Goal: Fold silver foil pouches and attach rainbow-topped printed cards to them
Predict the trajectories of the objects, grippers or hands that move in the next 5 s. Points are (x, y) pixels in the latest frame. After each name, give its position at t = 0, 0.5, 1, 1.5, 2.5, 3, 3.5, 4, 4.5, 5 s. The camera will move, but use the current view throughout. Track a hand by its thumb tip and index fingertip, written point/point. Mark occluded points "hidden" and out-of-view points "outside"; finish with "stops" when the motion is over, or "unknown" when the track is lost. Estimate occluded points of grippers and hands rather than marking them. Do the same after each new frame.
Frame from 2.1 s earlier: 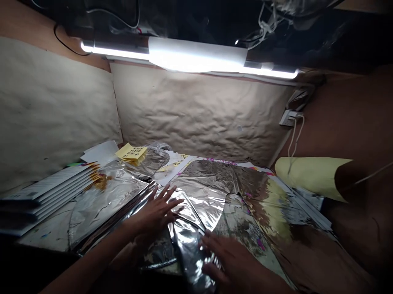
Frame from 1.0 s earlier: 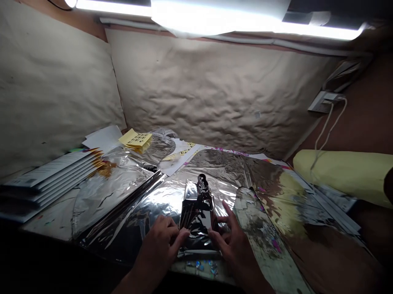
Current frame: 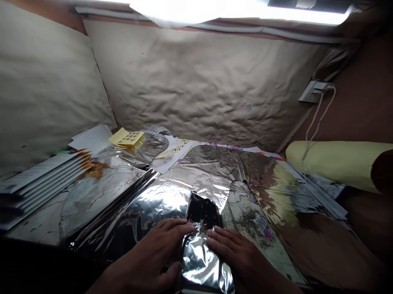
small folded silver foil pouch: (204, 245) (207, 213) (205, 214) (202, 223) hidden hidden hidden (207, 215) stops
rainbow-topped printed card sleeve: hidden hidden hidden hidden (274, 150) (256, 146) (288, 98) (197, 159) (202, 166) (194, 175)
left hand: (175, 265)/(197, 229) (191, 217)/(193, 223) (188, 216)/(188, 187) (203, 242)/(207, 203) (217, 218)/(229, 203) unknown
right hand: (225, 269)/(206, 243) (214, 220)/(214, 221) (216, 219)/(226, 196) (208, 231)/(205, 204) (252, 152)/(252, 152) (259, 138)/(262, 137) (299, 102)/(303, 107) (235, 158)/(241, 152) (225, 169)/(224, 165) (213, 175)/(209, 176)

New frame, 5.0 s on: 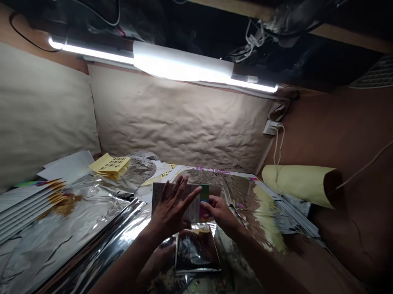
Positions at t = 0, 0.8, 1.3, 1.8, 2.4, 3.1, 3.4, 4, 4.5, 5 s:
small folded silver foil pouch: (196, 249) (198, 268) (244, 242) (226, 238) (215, 229) hidden hidden hidden hidden hidden
rainbow-topped printed card sleeve: (183, 203) (176, 192) (190, 225) (184, 237) (182, 224) (186, 204) (189, 249) (187, 273) (184, 271) (182, 275)
left hand: (191, 223)/(199, 188) (183, 213)/(175, 171) (188, 259)/(203, 202) (187, 274)/(205, 215) (191, 257)/(200, 203) (199, 224)/(178, 181) (189, 207)/(182, 187) (179, 227)/(183, 220) (177, 244)/(184, 233) (177, 245)/(183, 229)
right hand: (201, 202)/(197, 203) outside/(196, 269) (267, 264)/(253, 249) (242, 240)/(230, 237) (226, 216)/(216, 217) (205, 197)/(206, 187) (201, 214)/(197, 208) (199, 223)/(195, 222) (201, 240)/(191, 232) (202, 244)/(192, 230)

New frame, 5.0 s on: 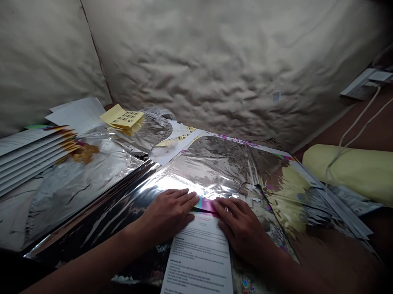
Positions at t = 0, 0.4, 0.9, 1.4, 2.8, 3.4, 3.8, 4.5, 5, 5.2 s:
rainbow-topped printed card sleeve: (200, 249) (199, 252) (195, 256) (193, 257) (173, 257) (165, 263) (177, 280) (170, 262) (177, 210) (39, 140)
left hand: (194, 215)/(201, 200) (195, 223)/(200, 211) (196, 238)/(204, 194) (193, 248)/(202, 202) (192, 207)/(197, 210) (186, 206)/(193, 204) (190, 226)/(199, 221) (188, 200)/(195, 188) (176, 239)/(175, 174) (82, 159)/(72, 105)
right hand: (222, 220)/(213, 204) (220, 224)/(209, 212) (207, 244)/(206, 215) (205, 244)/(203, 223) (199, 207)/(196, 205) (208, 200)/(201, 202) (218, 243)/(213, 233) (219, 203)/(206, 196) (222, 201)/(220, 173) (222, 203)/(223, 175)

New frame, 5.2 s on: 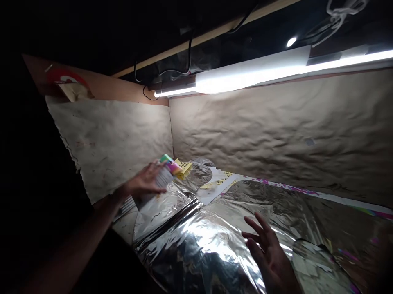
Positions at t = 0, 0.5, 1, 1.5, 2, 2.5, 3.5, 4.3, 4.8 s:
rainbow-topped printed card sleeve: (155, 181) (136, 183) stops
round silver foil pouch: (161, 208) (161, 208) (167, 207) (173, 207) (194, 231) (227, 237) (219, 253) (205, 250) (212, 233)
left hand: (168, 192)/(167, 165) (168, 175)/(167, 172) (185, 180)/(182, 177) (185, 168)/(183, 167) (239, 281)/(244, 277) (171, 260)/(178, 224) outside/(188, 247) outside/(186, 252) unknown
right hand: (254, 235)/(256, 214) (238, 248)/(238, 223) (234, 253)/(229, 234) (237, 253)/(229, 238) (246, 198)/(245, 207) (272, 191)/(273, 194) (252, 209)/(252, 198) (201, 208)/(202, 197) unknown

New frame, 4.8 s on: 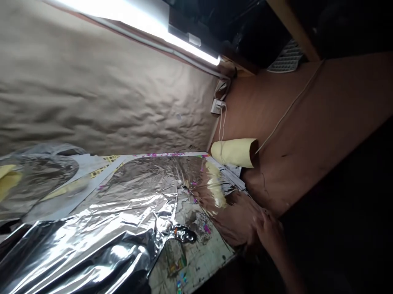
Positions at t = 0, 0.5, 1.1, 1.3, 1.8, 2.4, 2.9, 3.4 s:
round silver foil pouch: (86, 249) (97, 239) (115, 251) stops
round silver foil pouch: (227, 208) (229, 209) (234, 209) (237, 205) (235, 204) (199, 201) (112, 220) (87, 272)
right hand: (252, 211)/(250, 208) (257, 217)/(255, 216) (274, 231)/(272, 233) (280, 227)/(275, 233) (275, 220)/(269, 231) (180, 206)/(181, 205) outside outside

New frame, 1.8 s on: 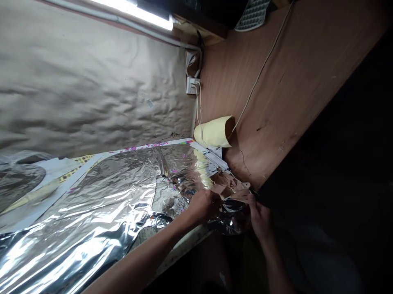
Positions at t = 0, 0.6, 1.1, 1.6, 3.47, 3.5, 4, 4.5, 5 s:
round silver foil pouch: (210, 186) (158, 193) (43, 233) outside outside outside outside (90, 204) (104, 205)
left hand: (221, 202)/(218, 209) (150, 172)/(137, 181) outside outside outside outside outside (58, 192)/(49, 173) (98, 215)/(95, 199)
right hand: (247, 196)/(243, 206) (145, 198)/(148, 197) outside outside unknown

